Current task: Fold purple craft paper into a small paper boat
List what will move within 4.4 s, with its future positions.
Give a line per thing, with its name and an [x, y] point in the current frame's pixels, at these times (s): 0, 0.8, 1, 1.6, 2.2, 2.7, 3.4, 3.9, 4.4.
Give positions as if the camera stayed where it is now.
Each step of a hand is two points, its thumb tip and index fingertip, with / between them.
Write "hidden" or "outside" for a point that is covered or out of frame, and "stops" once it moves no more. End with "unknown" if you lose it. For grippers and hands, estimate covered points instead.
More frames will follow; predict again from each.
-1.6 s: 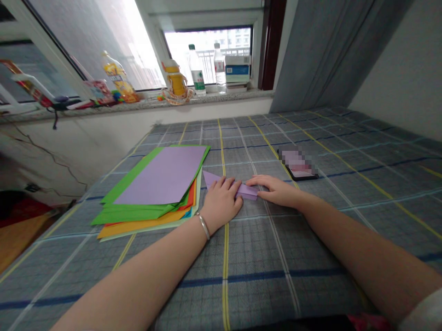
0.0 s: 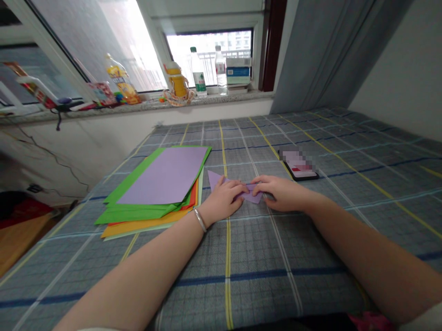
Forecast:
left hand: [241, 198]/[249, 195] [241, 196]/[249, 193] [241, 196]/[249, 193] [242, 196]/[250, 193] [242, 196]/[250, 193] [240, 199]/[245, 200] [240, 199]/[250, 198] [237, 200]/[249, 201] [233, 200]/[242, 203]
right hand: [265, 199]/[253, 197] [251, 193]/[250, 191] [251, 191]/[252, 190] [256, 188]/[255, 180] [259, 190]/[257, 190] [259, 193]/[254, 192] [252, 193]/[252, 190] [258, 193]/[254, 184] [266, 192]/[256, 184]

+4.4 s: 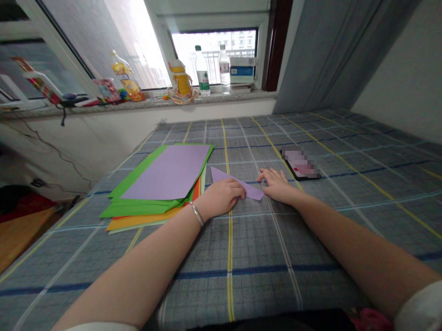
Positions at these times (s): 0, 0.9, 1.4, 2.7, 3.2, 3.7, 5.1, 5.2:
folded purple paper: [238, 184] [239, 186] [240, 187] [255, 174] [252, 180] stops
left hand: [235, 197]/[244, 201] [237, 189]/[233, 175] [235, 188]/[232, 175] [241, 194]/[251, 176] [244, 205]/[249, 188] [238, 206]/[249, 187] [238, 209]/[243, 212] [237, 210]/[242, 214]
right hand: [267, 191]/[258, 183] [254, 192]/[257, 188] [249, 190]/[256, 192] [251, 207]/[250, 204] [251, 204]/[251, 206] [247, 199]/[248, 200] stops

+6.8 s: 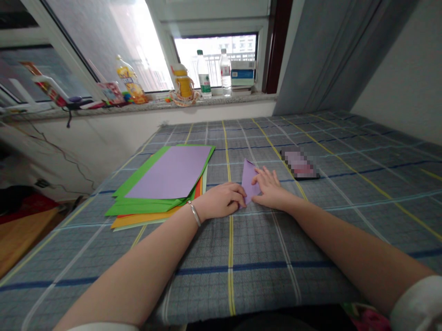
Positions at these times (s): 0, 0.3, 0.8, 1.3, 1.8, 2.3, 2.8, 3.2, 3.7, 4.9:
folded purple paper: [251, 182] [251, 182] [251, 183] [254, 179] [260, 166] [254, 180] [253, 180] [249, 178] stops
left hand: [236, 204]/[244, 210] [236, 203]/[243, 211] [239, 192]/[244, 183] [243, 179]/[249, 184] [252, 178]/[257, 166] [260, 185]/[255, 161] [259, 185]/[250, 160] [255, 184]/[239, 157] [248, 179]/[245, 159] [236, 175]/[241, 171]
right hand: [254, 198]/[253, 186] [257, 197]/[255, 184] [256, 195]/[258, 176] [253, 192]/[257, 169] [251, 177]/[266, 154] [252, 177]/[258, 153] [252, 178]/[251, 156] [253, 179]/[247, 164] [257, 177]/[252, 174] [266, 174]/[264, 172]

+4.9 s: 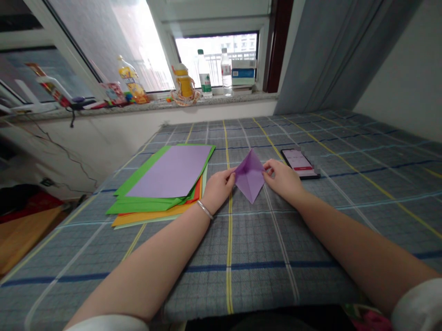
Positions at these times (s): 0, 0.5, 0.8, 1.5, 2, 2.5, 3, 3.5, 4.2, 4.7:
folded purple paper: [250, 177] [250, 184] [250, 176] [253, 176] [255, 175] [253, 180] [252, 180] [251, 185] stops
right hand: [266, 173]/[264, 171] [270, 178]/[268, 178] [266, 173]/[265, 173] [252, 189]/[246, 186] [248, 181]/[247, 183] [264, 189]/[262, 187] [265, 179]/[267, 178] [268, 179]/[268, 179] [272, 183]/[270, 187] [268, 184]/[262, 183]

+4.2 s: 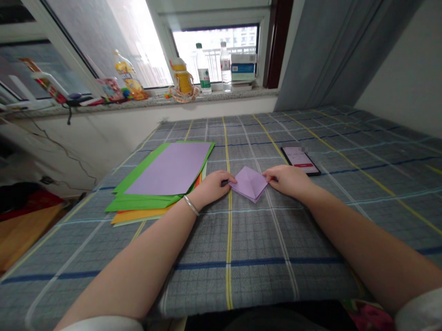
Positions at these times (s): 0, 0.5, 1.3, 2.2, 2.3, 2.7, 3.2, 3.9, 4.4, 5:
left hand: [229, 185]/[237, 184] [239, 188]/[245, 176] [230, 184]/[239, 175] [251, 195]/[246, 176] [251, 196]/[246, 177] [250, 193]/[247, 178] [250, 192]/[247, 179] [249, 191]/[248, 177] [250, 185]/[247, 171] [250, 195]/[240, 177]
right hand: [271, 180]/[270, 184] [267, 181]/[262, 180] [265, 187]/[258, 189] [257, 192]/[258, 187] [252, 194]/[254, 184] [254, 194]/[251, 180] [251, 182]/[247, 174] [250, 181]/[250, 172] [252, 186]/[256, 178] [262, 195]/[267, 189]

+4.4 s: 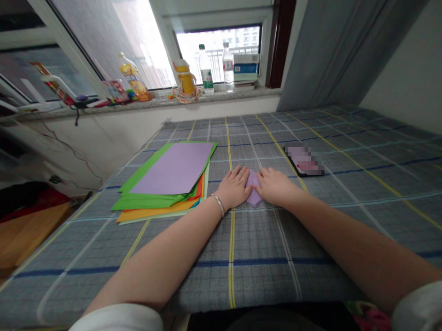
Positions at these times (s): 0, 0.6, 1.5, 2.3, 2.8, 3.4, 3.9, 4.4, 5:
left hand: [252, 185]/[249, 171] [253, 195]/[242, 177] [250, 192]/[235, 185] [245, 188]/[234, 182] [238, 183]/[232, 182] [241, 184]/[243, 177] [255, 206]/[254, 179] [256, 209]/[258, 185] [253, 198]/[257, 183]
right hand: [255, 185]/[258, 178] [264, 195]/[270, 189] [251, 190]/[268, 179] [249, 186]/[263, 171] [253, 206]/[258, 167] [266, 206]/[258, 185] [264, 201]/[260, 195] [266, 191]/[264, 194] [262, 197]/[253, 193]

